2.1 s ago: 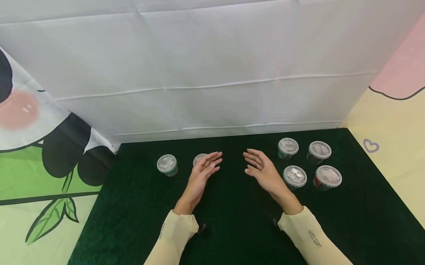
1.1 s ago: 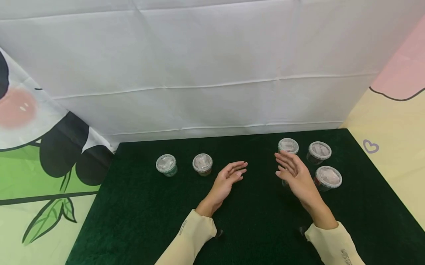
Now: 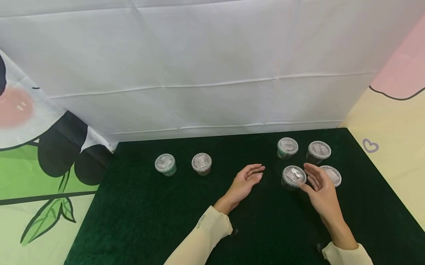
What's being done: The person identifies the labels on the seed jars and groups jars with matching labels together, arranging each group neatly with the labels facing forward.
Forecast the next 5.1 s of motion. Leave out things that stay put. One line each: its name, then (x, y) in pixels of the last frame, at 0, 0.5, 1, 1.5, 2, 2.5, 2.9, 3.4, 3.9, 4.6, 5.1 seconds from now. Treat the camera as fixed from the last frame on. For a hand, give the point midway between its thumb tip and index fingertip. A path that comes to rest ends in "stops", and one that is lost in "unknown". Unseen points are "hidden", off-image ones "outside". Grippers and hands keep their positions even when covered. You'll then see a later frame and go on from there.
seed jar with purple label: (293, 177) (293, 177) (293, 177) (293, 177) (293, 178) (282, 177) (271, 179) (263, 179) (252, 179) (247, 179) (245, 179)
left hand: (254, 169) (266, 172) (270, 173) (275, 174) (278, 175) (267, 172) (259, 172) (251, 172) (242, 171) (236, 171) (234, 171)
right hand: (295, 172) (297, 177) (296, 180) (293, 179) (290, 178) (280, 175) (270, 175) (261, 172) (251, 171) (245, 171) (243, 171)

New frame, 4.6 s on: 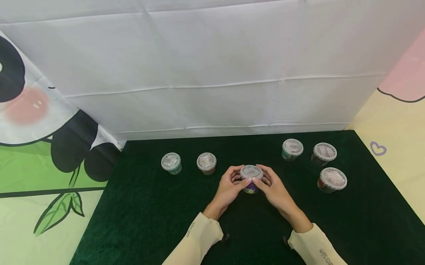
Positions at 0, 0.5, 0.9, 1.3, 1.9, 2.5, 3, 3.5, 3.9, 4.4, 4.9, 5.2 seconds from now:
seed jar with purple label: (251, 178) (248, 178) (247, 179) (247, 179) (246, 178) (246, 179) (246, 179) (246, 179) (245, 179) (244, 177) (243, 171) (242, 168)
left hand: (241, 171) (238, 171) (237, 170) (236, 170) (236, 170) (235, 170) (235, 170) (235, 170) (233, 169) (233, 167) (232, 163) (232, 161)
right hand: (249, 171) (247, 171) (246, 171) (245, 170) (245, 170) (244, 170) (244, 170) (244, 169) (244, 168) (243, 167) (241, 163) (240, 161)

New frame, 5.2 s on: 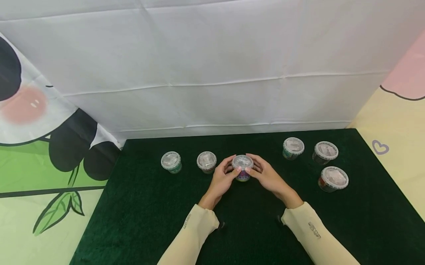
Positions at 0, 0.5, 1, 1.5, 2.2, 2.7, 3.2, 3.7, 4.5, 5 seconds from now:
seed jar with purple label: (242, 167) (241, 164) (240, 162) (239, 161) (241, 161) (245, 160) (252, 159) (255, 160) stops
left hand: (232, 161) (231, 159) (230, 158) (230, 158) (231, 158) (235, 158) (242, 156) (246, 157) stops
right hand: (240, 160) (240, 159) (238, 157) (238, 157) (240, 157) (243, 156) (250, 155) unknown

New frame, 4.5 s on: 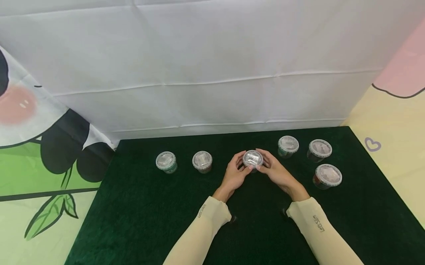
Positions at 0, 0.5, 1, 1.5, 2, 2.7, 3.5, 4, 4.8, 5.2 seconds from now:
left hand: (242, 158) (241, 158) (242, 155) (245, 155) (256, 158) (271, 167) (282, 171) (288, 172) (299, 174) (306, 175)
right hand: (250, 157) (254, 155) (266, 152) (277, 154) (289, 156) (306, 159) (326, 165) (335, 169) (334, 174) (331, 176)

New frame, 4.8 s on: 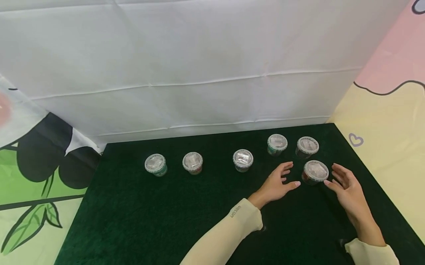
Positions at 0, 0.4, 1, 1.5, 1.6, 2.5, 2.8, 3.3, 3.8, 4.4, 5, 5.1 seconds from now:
seed jar with red label: (315, 173) (315, 173) (315, 172) (313, 171) (311, 172) (285, 177) (275, 181) (261, 181) (250, 183) (245, 182) (241, 181) (240, 180)
left hand: (289, 172) (296, 172) (299, 172) (298, 174) (296, 174) (271, 171) (264, 174) (250, 174) (240, 174) (233, 173) (228, 171) (228, 171)
right hand: (321, 170) (319, 172) (313, 171) (311, 170) (309, 170) (283, 173) (274, 175) (259, 174) (249, 174) (243, 172) (239, 170) (238, 170)

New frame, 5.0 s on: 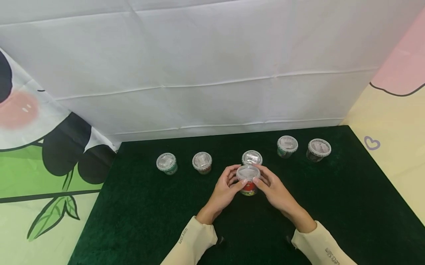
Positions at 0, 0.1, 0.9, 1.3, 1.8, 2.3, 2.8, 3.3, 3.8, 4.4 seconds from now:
seed jar with red label: (248, 180) (248, 180) (244, 178) (243, 180) (242, 180) (241, 179) (239, 180) (237, 179) (232, 174) (227, 165)
left hand: (237, 172) (236, 171) (232, 171) (230, 171) (229, 171) (228, 171) (226, 172) (226, 172) (222, 169) (218, 162)
right hand: (247, 171) (246, 170) (243, 169) (242, 170) (240, 170) (239, 171) (237, 171) (235, 170) (230, 168) (225, 162)

